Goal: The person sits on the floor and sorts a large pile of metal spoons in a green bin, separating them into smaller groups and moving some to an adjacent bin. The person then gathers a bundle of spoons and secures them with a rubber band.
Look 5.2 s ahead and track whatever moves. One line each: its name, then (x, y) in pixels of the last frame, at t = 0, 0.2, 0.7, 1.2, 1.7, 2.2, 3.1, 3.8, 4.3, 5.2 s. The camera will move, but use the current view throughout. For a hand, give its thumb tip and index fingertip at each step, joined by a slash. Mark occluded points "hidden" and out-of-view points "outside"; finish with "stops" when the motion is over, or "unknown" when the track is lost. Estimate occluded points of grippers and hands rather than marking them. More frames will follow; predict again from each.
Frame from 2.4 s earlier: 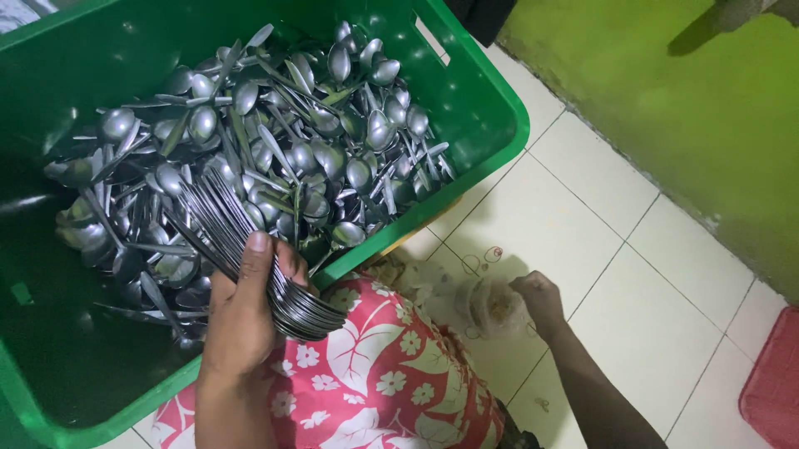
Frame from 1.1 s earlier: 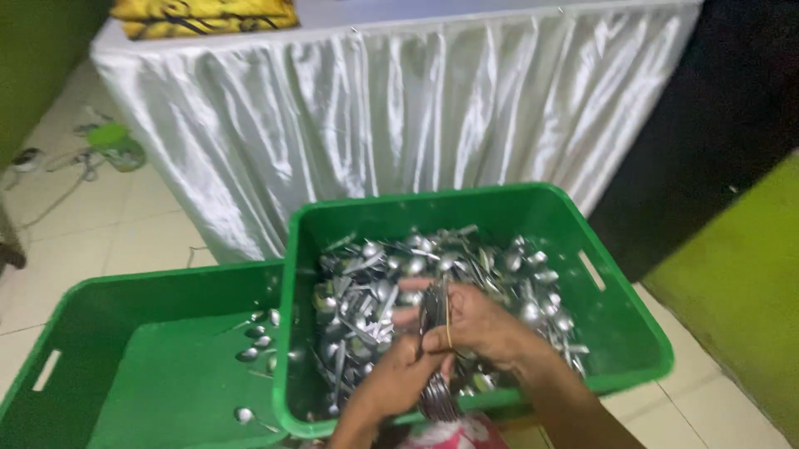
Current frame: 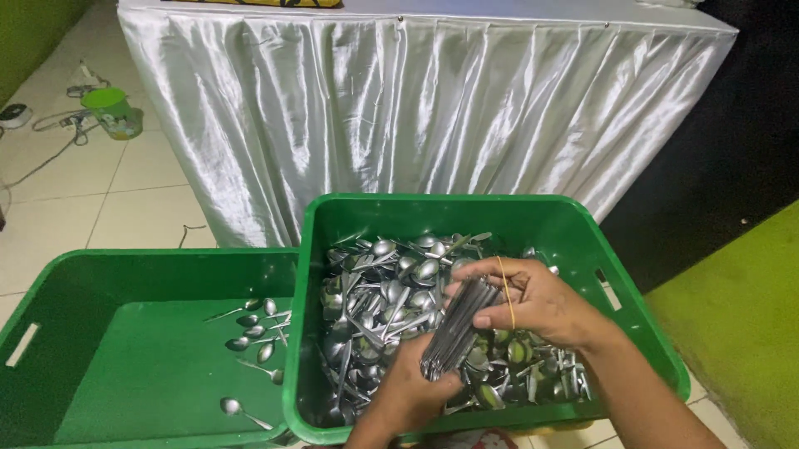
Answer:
bundle of metal spoons: (457, 331) (473, 356) (523, 412) (380, 319) (446, 351) (402, 326) (438, 351) (438, 366) (470, 391) (436, 372)
yellow rubber band: (507, 293) (490, 324) (472, 351) (401, 341) (447, 364) (403, 342) (457, 331) (456, 332) (485, 324) (437, 373)
left hand: (450, 378)/(446, 371) (466, 396)/(473, 382) (476, 408)/(490, 400) (404, 364)/(398, 361) (438, 402)/(441, 381) (415, 366)/(418, 349) (431, 371)/(446, 397) (439, 365)/(449, 372) (470, 401)/(470, 432) (414, 352)/(437, 375)
right hand: (481, 324)/(455, 277) (493, 351)/(483, 337) (436, 321)/(430, 326) (694, 377)/(692, 374) (459, 350)/(442, 259) (555, 439)/outside (447, 328)/(436, 270) (444, 336)/(440, 282) (487, 358)/(450, 320) (533, 418)/(563, 419)

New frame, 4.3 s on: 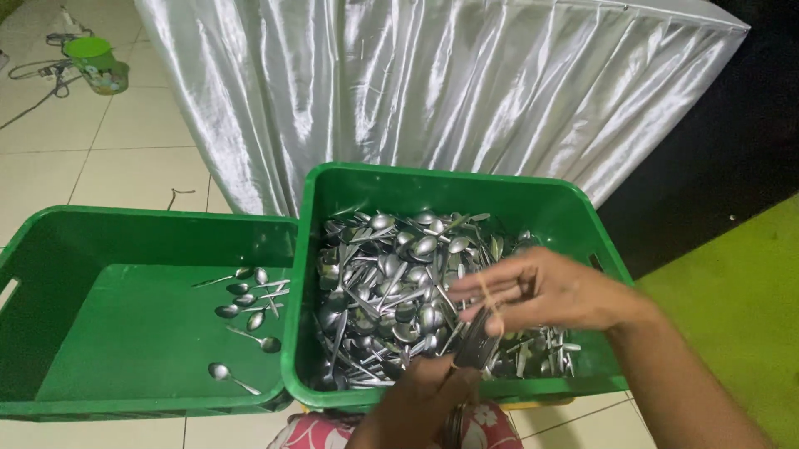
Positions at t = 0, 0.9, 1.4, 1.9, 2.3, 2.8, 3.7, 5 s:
bundle of metal spoons: (468, 364) (433, 345) (456, 342) (450, 364) (438, 359) (435, 364) (444, 348) (369, 321)
yellow rubber band: (488, 299) (437, 346) (454, 344) (460, 335) (441, 358) (438, 366) (439, 345) hidden
left hand: (468, 373)/(465, 403) (413, 325)/(433, 348) (449, 357)/(452, 374) (452, 359)/(458, 376) (429, 336)/(438, 379) (421, 336)/(441, 372) (437, 337)/(449, 363) (369, 325)/(372, 300)
right hand: (492, 331)/(455, 294) (531, 391)/(561, 392) (488, 313)/(472, 269) (460, 339)/(440, 310) (498, 369)/(500, 385) (510, 379)/(498, 379) (538, 328)/(523, 287) outside

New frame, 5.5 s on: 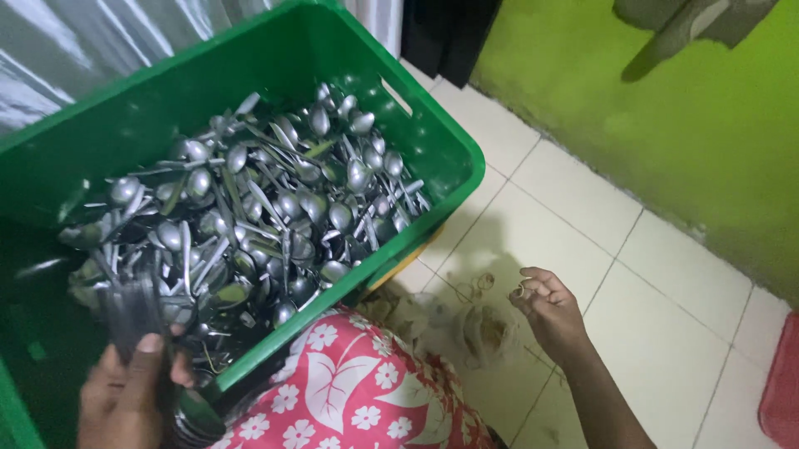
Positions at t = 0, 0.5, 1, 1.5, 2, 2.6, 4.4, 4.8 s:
bundle of metal spoons: (152, 355) (205, 358) (216, 369) (212, 377) (241, 376) (249, 411) (233, 425) (239, 442)
yellow rubber band: (521, 291) (452, 264) (421, 272) (436, 297) (375, 316) (230, 359) (315, 395) (253, 401)
left hand: (150, 343)/(172, 331) (196, 340)/(225, 329) (206, 353)/(240, 340) (202, 359)/(236, 346) (242, 381)/(263, 367) (267, 411)/(261, 356) outside/(277, 425) outside/(265, 421)
right hand: (521, 295)/(520, 274) (461, 258)/(464, 240) (435, 274)/(423, 257) (446, 305)/(450, 292) (303, 342)/(280, 311) (201, 389)/(186, 355) unknown

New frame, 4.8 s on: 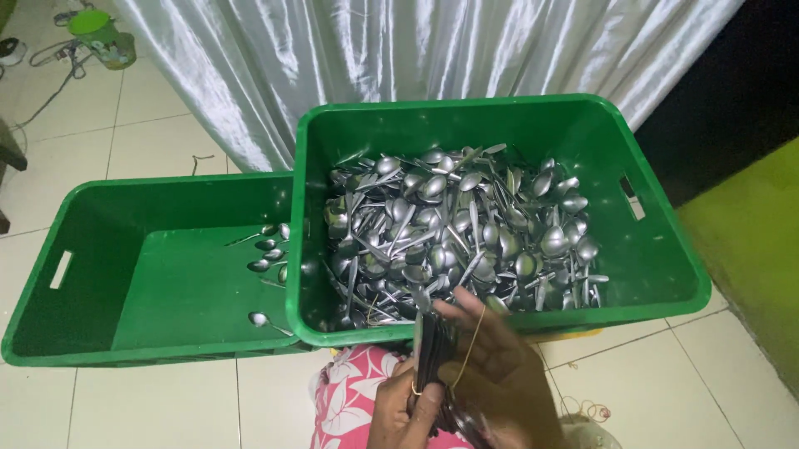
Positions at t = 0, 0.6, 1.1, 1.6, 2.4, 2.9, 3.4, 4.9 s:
bundle of metal spoons: (434, 378) (438, 378) (444, 390) (454, 392) (459, 426) (408, 415) (357, 403) (413, 426)
yellow rubber band: (464, 355) (462, 360) (461, 370) (467, 387) (499, 358) (395, 446) (383, 420) (421, 438)
left hand: (437, 391)/(450, 376) (448, 390)/(461, 389) (453, 397)/(468, 416) (457, 410)/(469, 412) outside unknown
right hand: (448, 379)/(464, 293) (452, 370)/(447, 310) (450, 391)/(451, 346) (454, 395)/(439, 371) (482, 392)/(456, 319) (513, 368)/(500, 373) unknown

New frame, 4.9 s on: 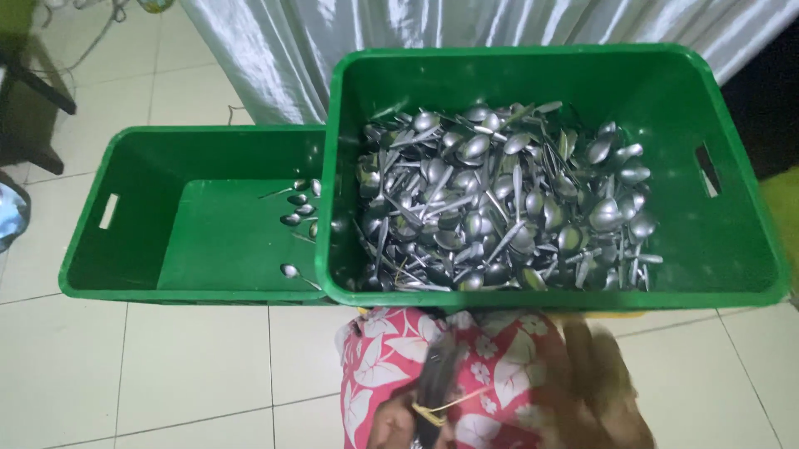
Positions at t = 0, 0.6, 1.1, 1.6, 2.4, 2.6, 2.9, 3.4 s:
bundle of metal spoons: (432, 397) (469, 425) (417, 408) (446, 408) (463, 418) (460, 399) (481, 398) (499, 406)
yellow rubber band: (439, 409) (450, 385) (424, 422) (481, 424) (471, 412) (476, 387) (485, 398) (501, 400)
left hand: (402, 414)/(429, 420) (473, 446)/(476, 399) (408, 412)/(435, 419) (446, 422)/(456, 402) (457, 435)/(460, 392) (475, 415)/(469, 381) (473, 420)/(468, 407) (493, 429)/(490, 393)
right hand: (544, 301)/(524, 265) (456, 390)/(427, 353) (509, 433)/(515, 427) (512, 425)/(479, 358) (468, 432)/(457, 394) (475, 404)/(465, 369) (483, 428)/(464, 377) (493, 429)/(482, 399)

